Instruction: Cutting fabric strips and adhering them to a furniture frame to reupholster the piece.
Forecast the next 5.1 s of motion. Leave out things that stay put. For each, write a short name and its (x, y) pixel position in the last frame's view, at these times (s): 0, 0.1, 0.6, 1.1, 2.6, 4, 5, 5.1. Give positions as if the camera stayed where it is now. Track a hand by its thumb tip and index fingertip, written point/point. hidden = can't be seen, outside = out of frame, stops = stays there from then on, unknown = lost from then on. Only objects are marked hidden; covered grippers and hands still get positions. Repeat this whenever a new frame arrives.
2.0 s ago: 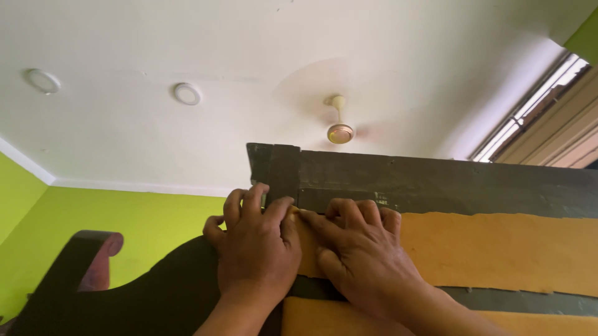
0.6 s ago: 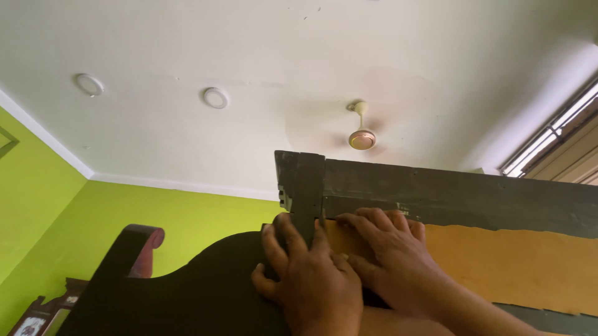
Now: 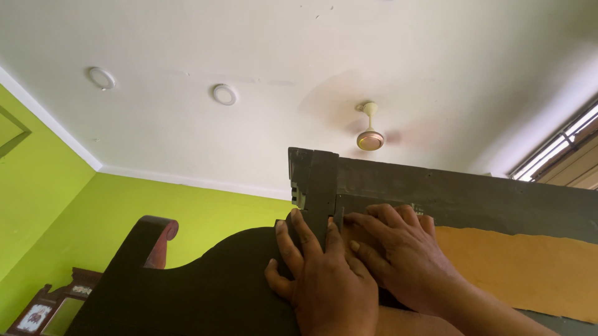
narrow mustard-orange fabric strip: (514, 271) (515, 270) (514, 268) (512, 259) (453, 270) (427, 274) stops
left hand: (348, 250)/(330, 217) (352, 249)/(329, 217) (346, 251)/(331, 215) (340, 245)/(335, 221) (338, 239)/(326, 227) (336, 259)/(311, 226) (341, 262)/(297, 222) (344, 266)/(303, 224)
right hand: (359, 248)/(351, 214) (358, 248)/(348, 214) (358, 252)/(339, 215) (349, 246)/(334, 221) (351, 246)/(320, 220) (341, 246)/(323, 212) stops

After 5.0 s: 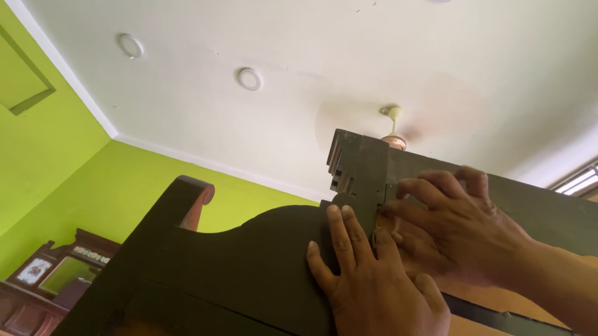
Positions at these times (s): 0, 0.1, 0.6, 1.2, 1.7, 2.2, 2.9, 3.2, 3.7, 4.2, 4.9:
narrow mustard-orange fabric strip: (514, 299) (515, 296) (542, 270) (548, 269) (558, 281) (565, 288) (584, 287) (574, 286) (584, 288) outside outside
left hand: (415, 266)/(372, 212) (414, 270)/(370, 217) (411, 270)/(371, 216) (416, 264)/(374, 211) (405, 269)/(377, 203) (409, 276)/(377, 209) (404, 270)/(364, 207) (408, 268)/(376, 222) (399, 245)/(366, 231) (393, 248)/(365, 237) (392, 249)/(364, 239)
right hand: (400, 247)/(389, 207) (400, 247)/(385, 211) (394, 222)/(387, 205) (390, 227)/(395, 217) (385, 232)/(398, 224) (388, 235)/(387, 213) (383, 231)/(384, 214) (393, 226)/(387, 215) (403, 249)/(393, 204) (432, 239)/(440, 169) (418, 261)/(407, 200)

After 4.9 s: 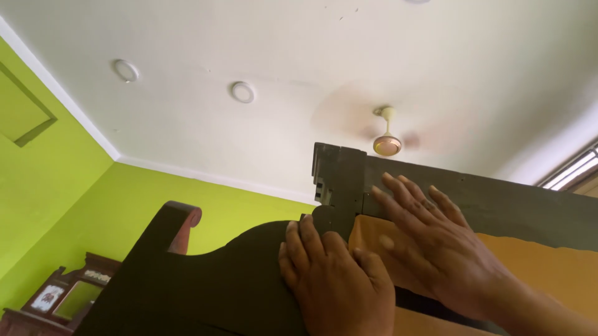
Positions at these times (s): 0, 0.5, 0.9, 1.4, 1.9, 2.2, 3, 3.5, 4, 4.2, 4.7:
narrow mustard-orange fabric strip: (534, 276) (551, 278) (538, 269) (540, 274) (578, 289) outside outside outside outside outside outside
left hand: (359, 246)/(335, 238) (348, 243)/(334, 240) (348, 244)/(334, 240) (355, 251)/(344, 248) (348, 243)/(335, 229) (358, 249)/(333, 231) (496, 274)/(500, 250) (503, 278)/(497, 264) (500, 277)/(492, 258) (500, 276)/(492, 257) (516, 279)/(510, 250)
right hand: (384, 254)/(371, 198) (388, 285)/(358, 239) (385, 258)/(362, 225) (384, 267)/(365, 226) (395, 287)/(363, 248) (428, 301)/(411, 242) (541, 284)/(526, 250) (545, 286)/(527, 258) (546, 292)/(530, 254) (544, 295)/(521, 250) outside/(595, 272)

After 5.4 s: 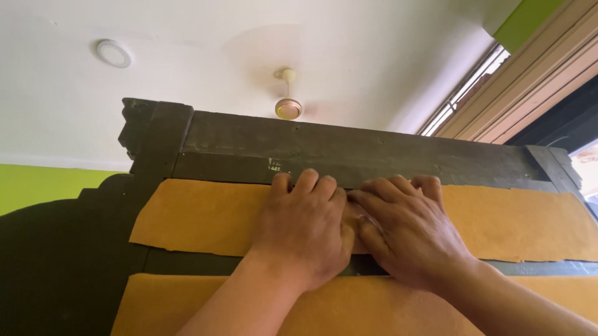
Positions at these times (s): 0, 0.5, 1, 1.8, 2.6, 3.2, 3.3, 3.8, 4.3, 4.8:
narrow mustard-orange fabric strip: (397, 222) (398, 221) (399, 219) (399, 221) (398, 214) (391, 211) (388, 210) (395, 218) (396, 213) (408, 218)
left hand: (343, 222)/(333, 204) (333, 213)/(327, 199) (333, 214)/(324, 196) (342, 204)/(324, 161) (386, 218)/(385, 177) (387, 201)/(376, 184) (384, 202)/(374, 187) (380, 207)/(365, 191) (380, 210)/(364, 183) (383, 189)/(358, 150)
right hand: (362, 222)/(354, 194) (369, 225)/(351, 187) (362, 227)/(340, 188) (407, 234)/(415, 181) (406, 225)/(407, 182) (400, 202)/(390, 184) (395, 198)/(389, 187) (403, 213)/(395, 193) (401, 209)/(389, 187) (420, 234)/(407, 191)

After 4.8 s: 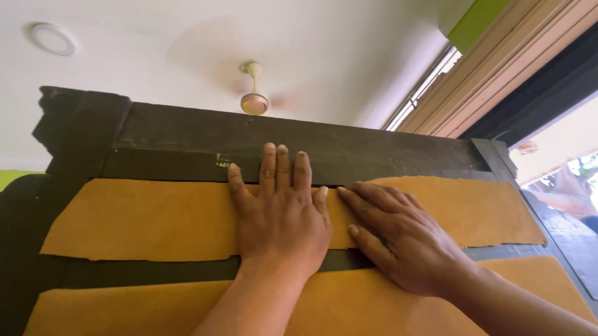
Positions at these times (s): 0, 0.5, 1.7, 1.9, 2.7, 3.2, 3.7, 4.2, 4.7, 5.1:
narrow mustard-orange fabric strip: (348, 217) (348, 218) (357, 219) (355, 220) (358, 213) (354, 215) (348, 218) (339, 213) (324, 218) (335, 222)
left hand: (322, 190)/(301, 150) (344, 210)/(334, 164) (373, 212)/(363, 205) (373, 210)/(362, 202) (370, 201)/(355, 188) (314, 208)/(307, 194) (262, 203)/(230, 178) (251, 201)/(219, 157) (213, 208)/(177, 159) (191, 224)/(152, 172)
right hand: (359, 232)/(349, 191) (392, 238)/(387, 187) (399, 216)/(389, 190) (397, 214)/(382, 190) (401, 222)/(384, 189) (386, 220)/(383, 182) (372, 231)/(387, 180) (289, 230)/(299, 160) (294, 235)/(306, 174) (384, 253)/(388, 196)

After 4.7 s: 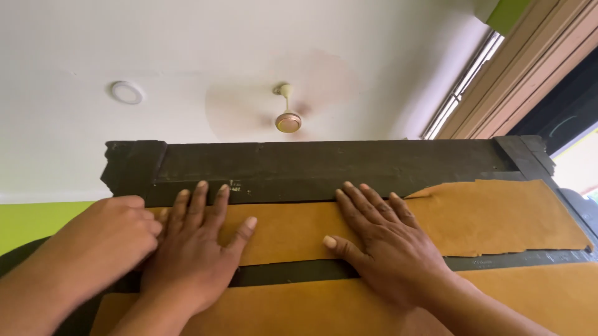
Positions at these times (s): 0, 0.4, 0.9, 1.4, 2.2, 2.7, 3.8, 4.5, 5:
narrow mustard-orange fabric strip: (355, 231) (367, 235) (377, 227) (395, 229) (397, 232) (390, 231) (389, 233) (391, 233) (384, 233)
left hand: (253, 224)/(224, 182) (235, 238)/(205, 195) (432, 246)/(405, 193) (456, 228)/(435, 193) (457, 226)/(439, 213) (460, 224)/(444, 217) (454, 227)/(441, 217) (454, 225)/(446, 203) (462, 236)/(460, 216)
right hand: (325, 247)/(336, 189) (422, 266)/(425, 207) (482, 230)/(468, 191) (472, 222)/(457, 194) (482, 225)/(459, 202) (486, 231)/(460, 204) (489, 230)/(457, 203) (496, 230)/(484, 199) (507, 238)/(487, 202)

